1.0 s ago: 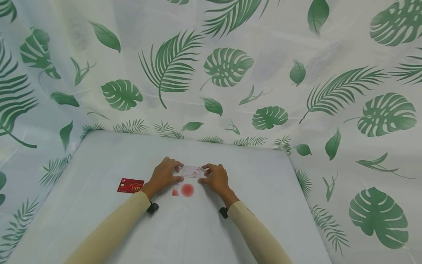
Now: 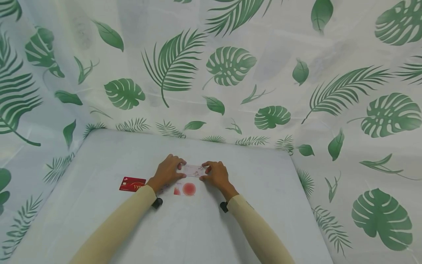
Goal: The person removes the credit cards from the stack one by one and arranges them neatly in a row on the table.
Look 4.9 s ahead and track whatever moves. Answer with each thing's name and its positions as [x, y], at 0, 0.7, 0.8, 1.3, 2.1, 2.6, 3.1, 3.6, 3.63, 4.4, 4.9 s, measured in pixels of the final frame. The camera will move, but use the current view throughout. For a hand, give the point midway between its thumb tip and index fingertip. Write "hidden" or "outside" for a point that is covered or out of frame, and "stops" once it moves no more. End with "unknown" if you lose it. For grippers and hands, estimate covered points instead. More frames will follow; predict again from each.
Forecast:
pale pink floral card: [193, 170] [193, 170] [193, 170] [194, 169] [196, 168] [198, 170] [201, 172] [203, 176] [203, 176] [206, 182] [207, 185]
left hand: [193, 169] [193, 169] [193, 169] [194, 167] [197, 167] [199, 169] [202, 172] [203, 175] [203, 175] [205, 181] [207, 184]
right hand: [209, 171] [208, 171] [209, 171] [209, 169] [210, 169] [212, 171] [215, 174] [217, 178] [217, 178] [220, 183] [221, 186]

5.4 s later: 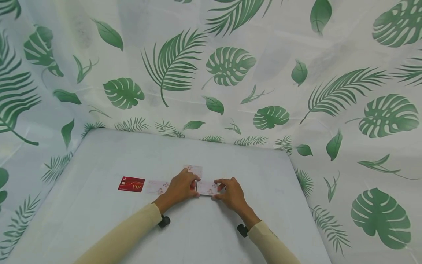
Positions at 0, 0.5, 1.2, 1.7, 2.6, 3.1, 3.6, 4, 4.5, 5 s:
left hand: [207, 187] [207, 189] [207, 190] [203, 183] [194, 172] [192, 170] [193, 170] [193, 170] [194, 169] [196, 168]
right hand: [221, 189] [221, 191] [221, 191] [218, 183] [211, 172] stops

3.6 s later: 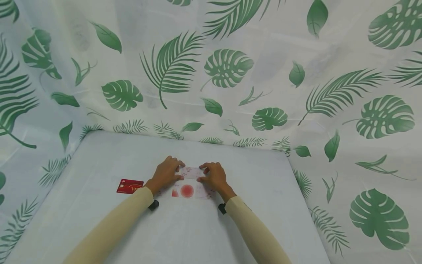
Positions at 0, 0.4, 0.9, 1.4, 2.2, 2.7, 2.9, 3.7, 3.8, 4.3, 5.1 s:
pale pink floral card: [191, 173] [191, 172] [192, 171] [195, 170] [201, 171] [206, 174] [207, 175] [215, 179] [216, 180] [221, 182] [226, 188]
left hand: [192, 172] [192, 172] [192, 171] [195, 169] [201, 171] [205, 173] [207, 174] [215, 178] [216, 179] [221, 182] [226, 186]
right hand: [206, 173] [206, 173] [206, 172] [208, 171] [215, 172] [219, 175] [221, 176] [229, 181] [230, 181] [235, 184] [239, 189]

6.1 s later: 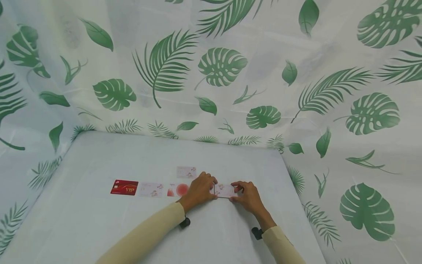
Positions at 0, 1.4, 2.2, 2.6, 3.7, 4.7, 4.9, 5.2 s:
pale pink floral card: [187, 172] [187, 172] [187, 172] [187, 172] [187, 172] [193, 171] [194, 171] [199, 173]
left hand: [224, 189] [211, 180] [193, 173] [189, 172] [187, 171] [193, 170] [195, 171] [199, 172]
right hand: [238, 191] [225, 178] [208, 173] [203, 172] [201, 172] [206, 171] [208, 172] [212, 173]

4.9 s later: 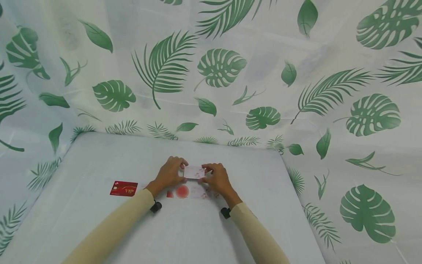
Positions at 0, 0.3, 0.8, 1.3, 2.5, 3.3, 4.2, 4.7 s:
pale pink floral card: [194, 172] [198, 174] [205, 175] [210, 178] [225, 182] [235, 187] [244, 192] [245, 193]
left hand: [195, 172] [198, 173] [204, 175] [210, 176] [223, 180] [233, 185] [242, 190] [243, 191]
right hand: [208, 173] [211, 174] [219, 177] [225, 178] [239, 183] [249, 188] [258, 192] [258, 194]

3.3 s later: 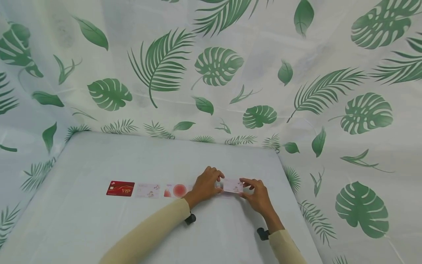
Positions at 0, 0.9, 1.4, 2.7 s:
pale pink floral card: [233, 186] [241, 190] [242, 192] [244, 193]
left hand: [231, 183] [239, 188] [240, 189] [242, 191]
right hand: [246, 186] [255, 190] [255, 192] [258, 194]

